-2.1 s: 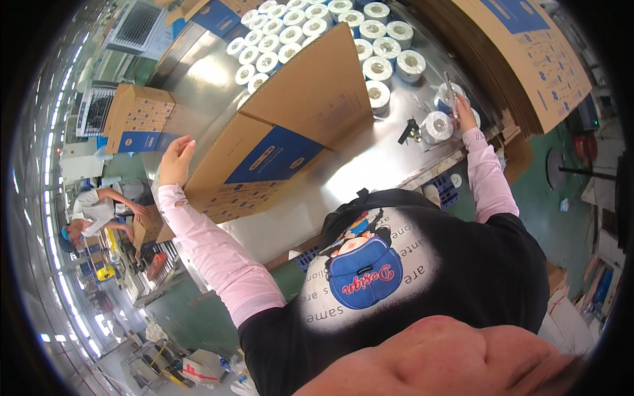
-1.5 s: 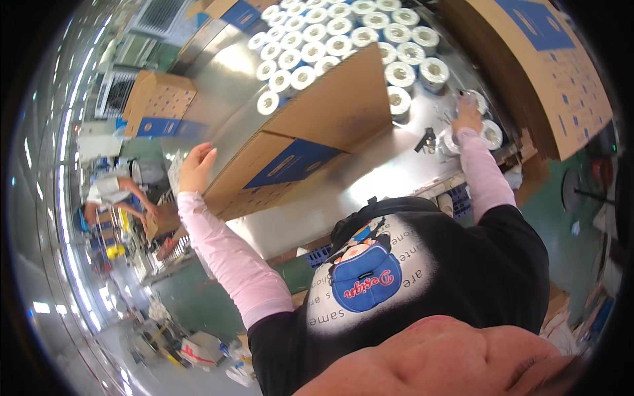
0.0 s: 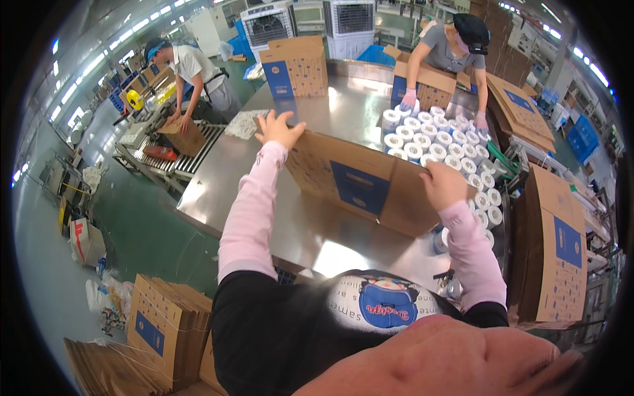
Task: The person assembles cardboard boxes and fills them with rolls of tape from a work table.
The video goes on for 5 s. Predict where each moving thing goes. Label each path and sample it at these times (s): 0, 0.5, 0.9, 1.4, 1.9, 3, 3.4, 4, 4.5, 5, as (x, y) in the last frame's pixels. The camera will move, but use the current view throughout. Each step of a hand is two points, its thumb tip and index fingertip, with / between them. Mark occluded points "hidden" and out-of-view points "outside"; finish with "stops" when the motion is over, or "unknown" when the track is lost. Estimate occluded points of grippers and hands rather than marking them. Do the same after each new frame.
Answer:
brown and blue cardboard box: (362, 185) (381, 195) (374, 196) (377, 208) (401, 228) (335, 206) (342, 225) (375, 233) (371, 256) (386, 238)
left hand: (301, 125)/(291, 116) (313, 121)/(312, 113) (304, 150)/(289, 137) (345, 204)/(339, 189) (333, 242)/(331, 244) (304, 145)/(304, 120) (262, 204)/(259, 214) (330, 172)/(323, 169) (338, 213)/(331, 209) (388, 223)/(397, 225)
right hand: (423, 176)/(428, 169) (443, 214)/(446, 196) (422, 219)/(439, 220) (421, 159)/(416, 151) (472, 212)/(472, 198) (402, 199)/(411, 164) (425, 216)/(430, 203) (443, 197)/(449, 197) (416, 228)/(423, 223) (412, 215)/(414, 212)

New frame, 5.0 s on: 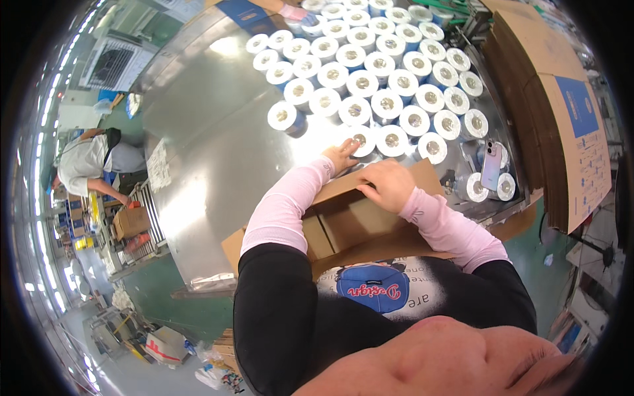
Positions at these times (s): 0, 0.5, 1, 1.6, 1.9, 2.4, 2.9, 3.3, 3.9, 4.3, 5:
brown and blue cardboard box: (352, 220) (365, 212) (365, 212) (348, 208) (349, 221) (346, 212) (346, 212) (346, 212) (336, 206) (339, 210) (339, 210)
pair of wrapped white rolls: (345, 124) (338, 150) (314, 201) (362, 204) (353, 207) stops
pair of wrapped white rolls: (403, 131) (405, 134) (435, 139) (383, 193) stops
pair of wrapped white rolls: hidden (327, 105) (327, 105) (327, 105) (327, 105) (323, 119) (267, 237) (293, 239) (305, 241) stops
pair of wrapped white rolls: hidden hidden hidden hidden (437, 133) (436, 139) (385, 183) (328, 224) stops
pair of wrapped white rolls: hidden hidden hidden hidden (280, 108) (280, 108) (280, 108) (280, 108) (280, 111) (291, 113) (271, 223)
pair of wrapped white rolls: hidden hidden hidden hidden hidden hidden hidden hidden (395, 103) (394, 106) (367, 172)
left hand: (348, 167)/(358, 160) (341, 156)/(342, 149) (295, 206)/(299, 187) (384, 206)/(389, 191) (341, 163)/(342, 152) (336, 126)/(323, 115) (252, 237)/(261, 214) (293, 251)/(297, 238) (280, 111)/(260, 99) (295, 121)/(295, 113) (247, 227)/(250, 212)
right hand: (364, 183)/(364, 177) (395, 143)/(399, 130) (447, 148)/(428, 112) (405, 157)/(398, 128) (414, 155)/(418, 132) (431, 140)/(432, 133) (398, 168)/(372, 167) (337, 238)/(321, 229) (395, 140)/(390, 133) (387, 115)/(390, 102) (383, 161)/(356, 152)

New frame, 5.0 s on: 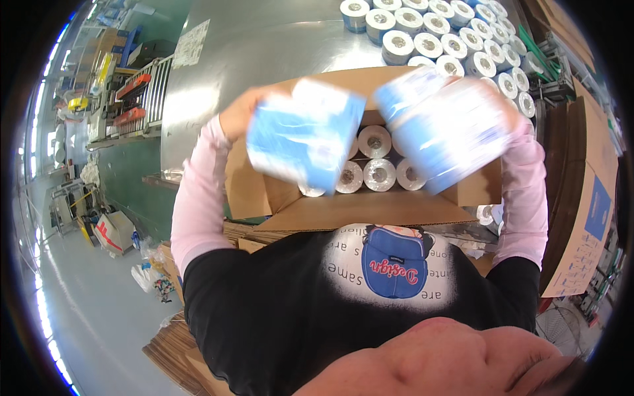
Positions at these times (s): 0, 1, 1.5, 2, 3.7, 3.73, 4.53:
pair of wrapped white rolls: (302, 134) (279, 138) hidden hidden hidden hidden hidden
pair of wrapped white rolls: (444, 129) (363, 157) stops
pair of wrapped white rolls: hidden (403, 64) (394, 60) (406, 58) (371, 161) stops
pair of wrapped white rolls: hidden (490, 117) (462, 124) (476, 150) (412, 154) stops
pair of wrapped white rolls: hidden hidden hidden hidden (352, 40) (352, 40) (358, 52)
pair of wrapped white rolls: hidden hidden hidden hidden (508, 121) (508, 121) (470, 157)
left hand: (282, 123)/(293, 109) (412, 76)/(397, 53) (399, 74)/(397, 57) (395, 57)/(386, 44) (344, 46)/(328, 32) (344, 48)/(328, 34) (368, 59)/(366, 50)
right hand: (456, 129)/(438, 107) (489, 129)/(488, 111) (450, 133)/(455, 125) (458, 152)/(463, 148) (459, 147)/(461, 128) (472, 143)/(474, 125) (449, 164)/(458, 154)

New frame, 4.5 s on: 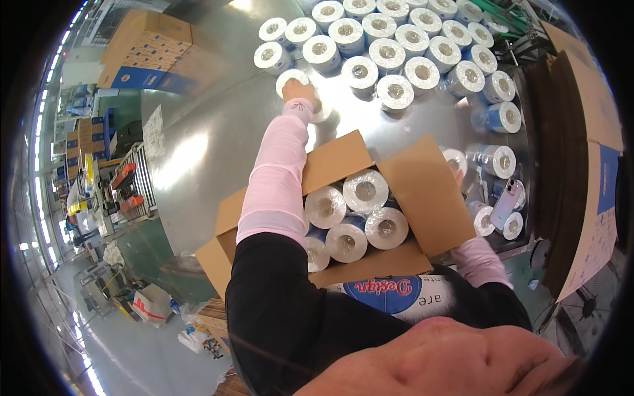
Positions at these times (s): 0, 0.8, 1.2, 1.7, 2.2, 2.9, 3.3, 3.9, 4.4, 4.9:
brown and blue cardboard box: (337, 220) (337, 220) (313, 221) (329, 221) (329, 221) (329, 221) (330, 227) (342, 201) (330, 235) (231, 201)
pair of wrapped white rolls: (302, 96) (260, 259) (253, 251) (253, 251) (253, 251) (253, 251) (253, 251) hidden hidden hidden
pair of wrapped white rolls: (454, 166) (279, 281) (281, 304) (281, 304) (281, 304) (281, 304) (281, 304) (281, 304) hidden hidden
pair of wrapped white rolls: hidden hidden (369, 116) (378, 83) (355, 105) (317, 333) (311, 342) (311, 342) hidden hidden
pair of wrapped white rolls: hidden hidden (477, 128) (471, 87) (441, 140) (380, 221) (402, 240) hidden hidden hidden
left hand: (314, 100)/(309, 89) (260, 268)/(265, 257) (277, 162)/(271, 145) (388, 98)/(376, 80) (361, 103)/(346, 92) (328, 264)/(329, 246) (227, 252)/(206, 242) (305, 245)/(278, 213) (292, 232)/(277, 209) (304, 257)/(305, 240)
right hand: (436, 175)/(443, 162) (299, 262)/(279, 246) (385, 204)/(381, 177) (470, 99)/(469, 81) (429, 152)/(434, 140) (389, 232)/(376, 221) (440, 235)/(438, 218) (373, 141)/(376, 119) (429, 234)/(426, 217) (330, 234)/(323, 207)

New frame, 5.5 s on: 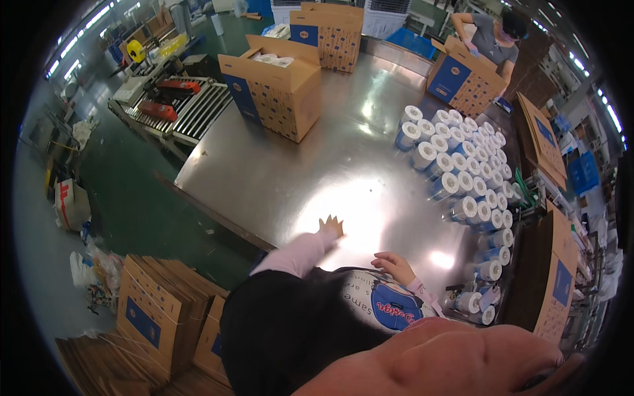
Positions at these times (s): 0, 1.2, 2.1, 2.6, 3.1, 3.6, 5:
brown and blue cardboard box: (558, 280) (555, 274) (558, 256) (559, 264) (478, 150) (414, 238) (440, 234)
left hand: (339, 240)/(341, 221) (329, 264)/(322, 257) (355, 268)/(349, 266) (356, 267)/(353, 261) (377, 159)/(362, 139) (355, 136)/(309, 125) (409, 216)/(408, 194)
right hand: (381, 259)/(375, 256) (533, 307)/(533, 308) (540, 311)/(545, 307) (539, 309)/(543, 305) (531, 273)/(535, 253) (487, 264)/(485, 238) (505, 205)/(505, 195)

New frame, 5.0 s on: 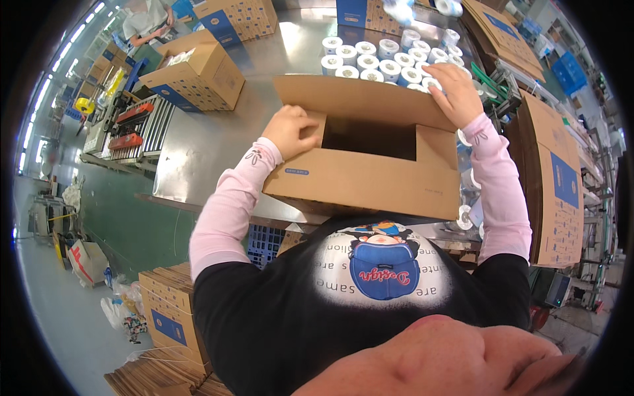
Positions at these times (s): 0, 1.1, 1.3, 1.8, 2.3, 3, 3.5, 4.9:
brown and blue cardboard box: (367, 148) (322, 140) (360, 152) (359, 160) (379, 167) (376, 168) (371, 196) (396, 164)
pair of wrapped white rolls: hidden hidden hidden hidden hidden hidden (408, 105) (399, 172)
pair of wrapped white rolls: hidden hidden hidden hidden hidden hidden (440, 134) (420, 175)
left hand: (315, 140)/(311, 119) (385, 134)/(368, 125) (407, 171)/(410, 144) (270, 144)/(275, 151) (303, 142)/(303, 133) (334, 110)/(325, 125) (356, 151)/(357, 140) (389, 187)/(397, 174)
right hand: (428, 92)/(428, 82) (440, 148)/(440, 139) (431, 119)/(444, 99) (447, 138)/(450, 113) (445, 179)/(445, 168) (442, 128)/(448, 134) (407, 159)/(406, 160) (437, 183)/(431, 175)

